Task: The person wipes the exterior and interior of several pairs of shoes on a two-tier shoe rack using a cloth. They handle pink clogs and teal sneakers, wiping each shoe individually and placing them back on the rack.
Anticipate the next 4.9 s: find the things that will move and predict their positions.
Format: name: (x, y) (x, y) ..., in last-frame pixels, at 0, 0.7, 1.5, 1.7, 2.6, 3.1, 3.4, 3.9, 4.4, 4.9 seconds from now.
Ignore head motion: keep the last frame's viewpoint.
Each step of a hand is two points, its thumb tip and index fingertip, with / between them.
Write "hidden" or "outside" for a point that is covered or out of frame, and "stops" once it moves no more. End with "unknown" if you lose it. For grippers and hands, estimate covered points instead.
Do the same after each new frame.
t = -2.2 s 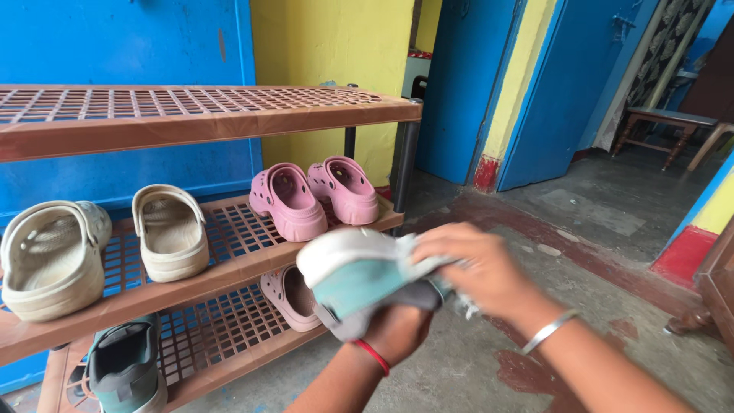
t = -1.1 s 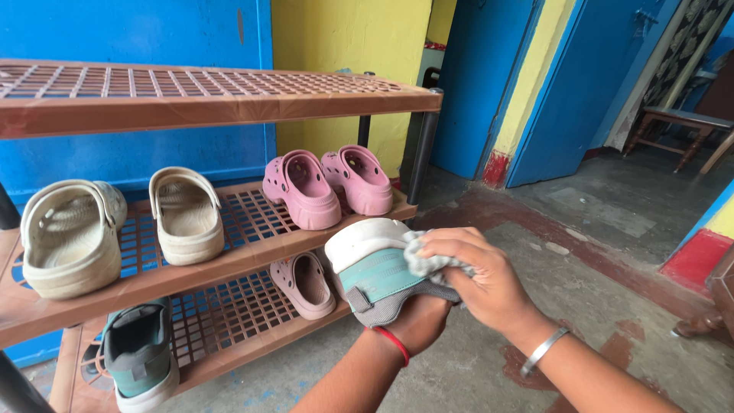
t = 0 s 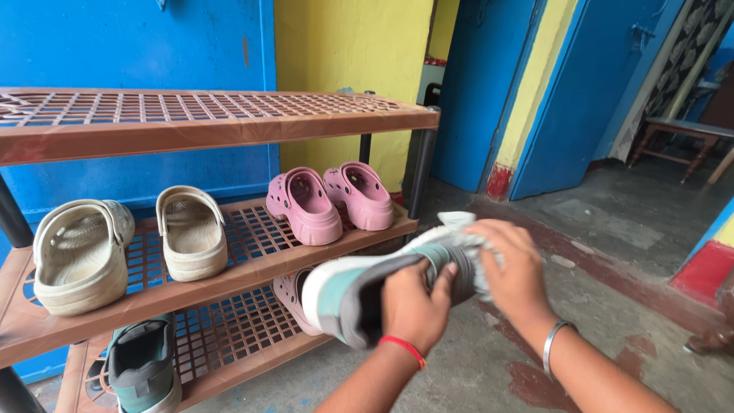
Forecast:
teal and grey sneaker: (384, 287) (395, 298) (380, 259) (378, 260) (416, 303) (385, 317) (390, 339) (408, 337) (408, 307) (415, 326)
grey checked cloth: (468, 239) (490, 242) (418, 281) (417, 271) (458, 259) (450, 266) (390, 300) (431, 255) (422, 244) (448, 320)
left hand: (453, 269)/(435, 275) (453, 271)/(427, 269) (363, 237)/(365, 242) (348, 242)/(357, 247) (462, 283)/(437, 302) (441, 298)/(409, 317) (350, 257)/(363, 270) (390, 242)/(396, 268) (402, 227)/(404, 261) (419, 253)/(407, 274)
right hand: (486, 250)/(471, 233) (488, 233)/(487, 221) (425, 263)/(426, 251) (396, 271)/(415, 255) (443, 274)/(455, 245) (444, 252)/(438, 254) (391, 312)/(385, 291) (424, 286)/(421, 269) (436, 245)/(431, 234) (441, 290)/(438, 287)

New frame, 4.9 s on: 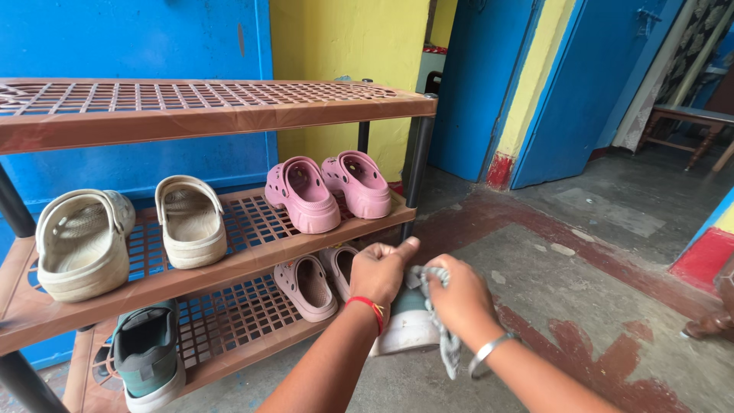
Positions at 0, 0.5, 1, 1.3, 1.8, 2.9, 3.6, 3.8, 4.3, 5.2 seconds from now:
teal and grey sneaker: (407, 315) (390, 327) (251, 342) (234, 330) (233, 329) (232, 323) (237, 331) stops
grey checked cloth: (440, 310) (436, 338) (347, 390) (292, 363) (284, 354) (276, 370) (273, 321) (290, 307) (323, 229) (302, 236)
left hand: (411, 244)/(399, 265) (408, 273)/(392, 263) (280, 293)/(271, 300) (256, 368)/(246, 340) (226, 351)/(236, 329) (171, 375)/(177, 338) (182, 371)/(191, 322) (176, 370)/(192, 317) (126, 312)/(115, 255) (213, 275)/(164, 216)
right hand: (433, 280)/(430, 277) (421, 290)/(417, 284) (295, 389)/(294, 328) (279, 385)/(263, 336) (257, 359)/(252, 316) (237, 338)/(247, 324) (268, 338)/(263, 297) (299, 309)/(285, 274) (337, 238)/(318, 190) (325, 238)/(302, 181)

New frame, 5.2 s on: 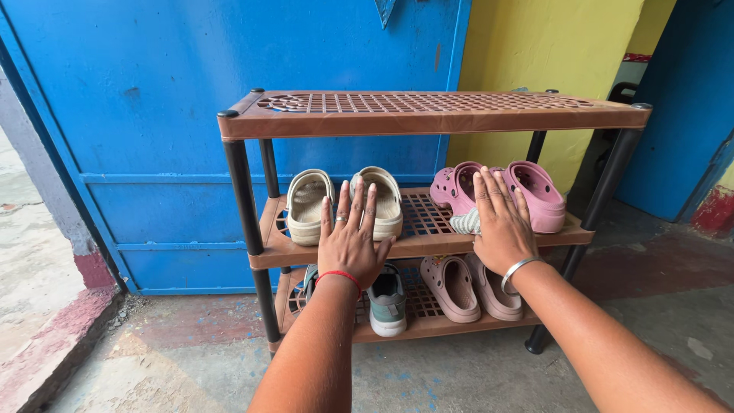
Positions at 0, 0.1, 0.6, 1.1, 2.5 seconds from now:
grey checked cloth: (466, 223) (463, 224) (474, 231) (467, 233) (473, 241)
right hand: (486, 229)/(477, 172) (483, 232)/(475, 175) (493, 241)/(482, 187) (482, 241)/(472, 190) (484, 253)/(473, 208)

